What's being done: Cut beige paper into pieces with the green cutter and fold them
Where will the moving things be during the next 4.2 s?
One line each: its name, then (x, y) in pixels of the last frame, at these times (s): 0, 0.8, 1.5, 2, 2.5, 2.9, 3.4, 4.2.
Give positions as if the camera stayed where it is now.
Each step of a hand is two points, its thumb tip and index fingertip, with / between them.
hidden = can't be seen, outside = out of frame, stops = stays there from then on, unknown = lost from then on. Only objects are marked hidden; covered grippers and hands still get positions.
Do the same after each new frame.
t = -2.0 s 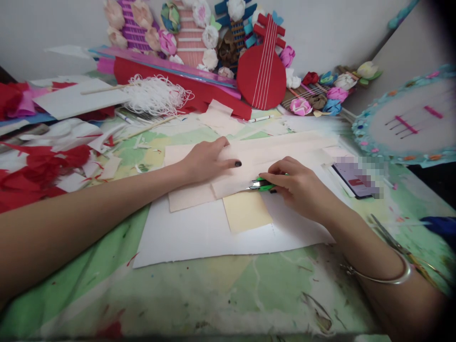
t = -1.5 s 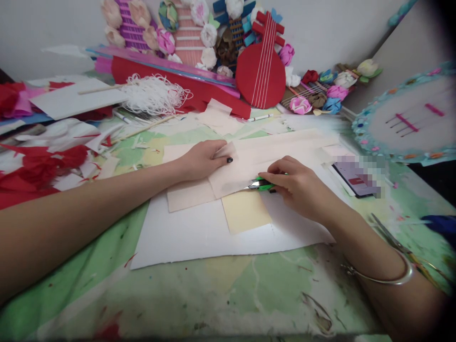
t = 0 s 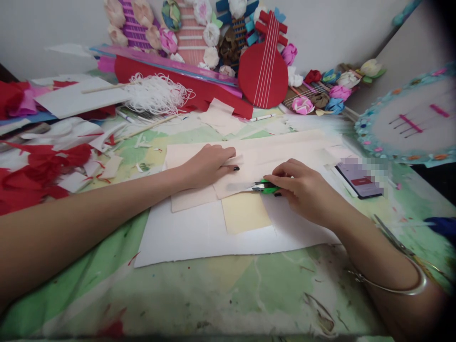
right hand: (283, 183)/(264, 184) (287, 185)/(267, 188) (291, 190)/(273, 195) (283, 191)/(265, 194) (286, 190)/(268, 194) (286, 191)/(268, 195) (278, 191)/(262, 194) (280, 190)/(263, 193)

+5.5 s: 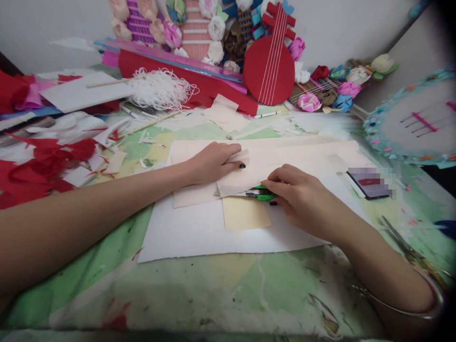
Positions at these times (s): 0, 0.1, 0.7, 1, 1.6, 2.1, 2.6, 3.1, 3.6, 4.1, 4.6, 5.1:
green utility cutter: (264, 194) (262, 194) (268, 194) (263, 195) (274, 197) (263, 196) (266, 196) (268, 198) (265, 199) (269, 204) (266, 208) (266, 208)
small folded beige paper piece: hidden hidden hidden hidden hidden hidden hidden hidden hidden hidden (231, 135) (233, 117)
left hand: (244, 164)/(229, 163) (243, 164)/(230, 163) (243, 165)/(229, 163) (244, 165)/(229, 162) (242, 165)/(229, 164) (243, 164)/(229, 163) (244, 165)/(230, 164) (243, 165)/(229, 164) (243, 165)/(229, 163) (243, 165)/(229, 163) (243, 127)/(232, 132) (231, 114)/(222, 112)
right hand: (282, 193)/(263, 197) (280, 194)/(263, 198) (288, 193)/(266, 196) (282, 196)/(263, 198) (295, 199)/(275, 202) (282, 197)/(264, 199) (286, 199)/(268, 201) (287, 200)/(269, 202) (283, 200)/(267, 204) (292, 205)/(270, 207) (286, 208)/(268, 213) (291, 212)/(272, 215)

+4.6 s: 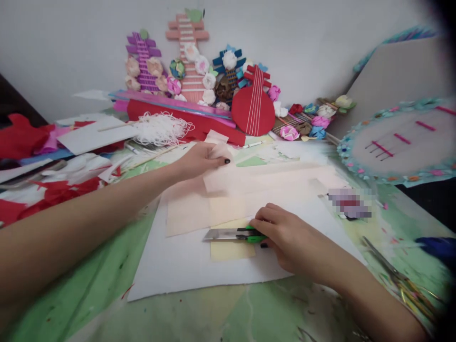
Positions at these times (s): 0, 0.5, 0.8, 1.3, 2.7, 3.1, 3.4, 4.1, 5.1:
green utility cutter: (253, 235) (253, 235) (253, 235) (255, 233) (271, 203) (268, 207) (266, 208) (259, 232) (256, 236)
large beige paper sheet: (251, 191) (251, 191) (251, 191) (249, 189) (245, 184) (244, 188) (244, 191) (242, 201) (250, 194)
small folded beige paper piece: (217, 171) (223, 150) (218, 149) stops
left hand: (229, 161)/(220, 165) (221, 146)/(214, 144) (216, 144)/(211, 136) (222, 176)/(211, 174) (207, 167)/(206, 160) (213, 211)/(207, 202) (212, 199)/(205, 197) (208, 197)/(209, 190) (233, 219)/(245, 204)
right hand: (270, 234)/(255, 240) (275, 239)/(259, 242) (269, 241)/(256, 241) (266, 239)/(253, 235) (277, 211)/(268, 207) (277, 215)/(265, 210) (274, 214)/(262, 208) (270, 230)/(246, 229) (265, 229)/(244, 227)

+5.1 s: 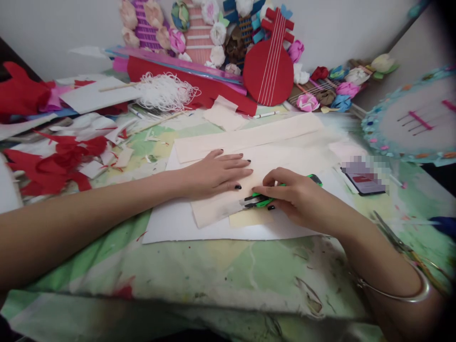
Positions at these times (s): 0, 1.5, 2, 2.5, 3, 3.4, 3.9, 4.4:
green utility cutter: (264, 200) (262, 203) (262, 202) (265, 204) (275, 210) (269, 204) (263, 208) (265, 209)
left hand: (240, 186)/(253, 173) (233, 199)/(228, 194) (232, 196)/(226, 195) stops
right hand: (273, 195)/(252, 192) (272, 198)/(253, 199) (272, 197)/(251, 196) (273, 203)/(257, 204) (281, 215)/(264, 214) (275, 213)/(256, 204) (268, 216)/(251, 205) (272, 218)/(253, 209)

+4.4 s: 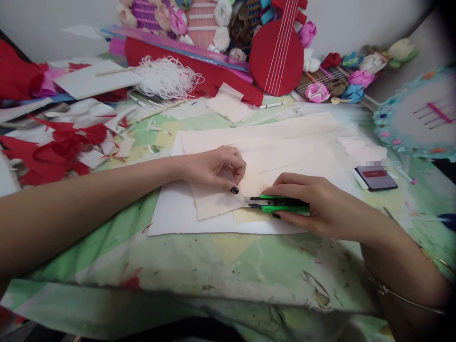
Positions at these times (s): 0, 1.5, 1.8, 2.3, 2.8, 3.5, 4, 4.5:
green utility cutter: (274, 203) (267, 205) (269, 205) (268, 203) (265, 196) (268, 197) (263, 195) (260, 197)
left hand: (237, 189)/(233, 187) (242, 189)/(235, 188) (242, 189)/(235, 189) (242, 188)/(235, 188) (243, 181)/(233, 180) (243, 183)/(233, 180) (231, 188)/(225, 178) (233, 183)/(226, 180)
right hand: (280, 213)/(261, 203) (274, 214)/(251, 200) (275, 213)/(256, 203) (276, 211)/(257, 201) (272, 197)/(253, 188) (276, 196)/(257, 189) (273, 196)/(254, 185) (271, 201)/(252, 189)

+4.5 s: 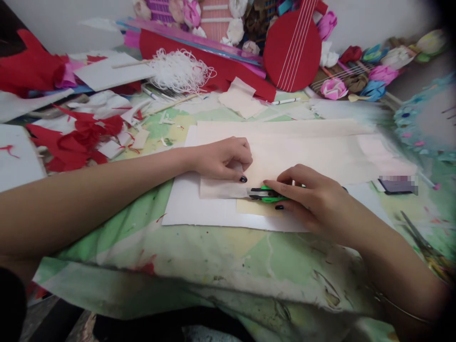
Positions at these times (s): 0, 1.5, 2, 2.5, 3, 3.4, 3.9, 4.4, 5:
green utility cutter: (272, 194) (301, 178) (352, 207) (363, 333) (288, 339) (286, 324) (306, 319) (296, 317) (283, 306)
large beige paper sheet: (285, 150) (279, 145) (268, 143) (269, 146) (278, 153) (291, 154) (289, 153) (249, 148) (247, 148)
left hand: (245, 178)/(237, 175) (257, 168)/(247, 168) (266, 173)/(254, 179) (286, 177)/(273, 179) (272, 180)/(268, 170) (286, 176)/(282, 168) (285, 188)/(283, 172) (252, 192)/(254, 163) (268, 251)/(278, 204)
right hand: (283, 198)/(263, 185) (313, 177)/(289, 171) (361, 194)/(333, 172) outside/(318, 279) outside/(295, 316) outside/(293, 310) outside/(319, 310) outside/(304, 304) outside/(292, 294)

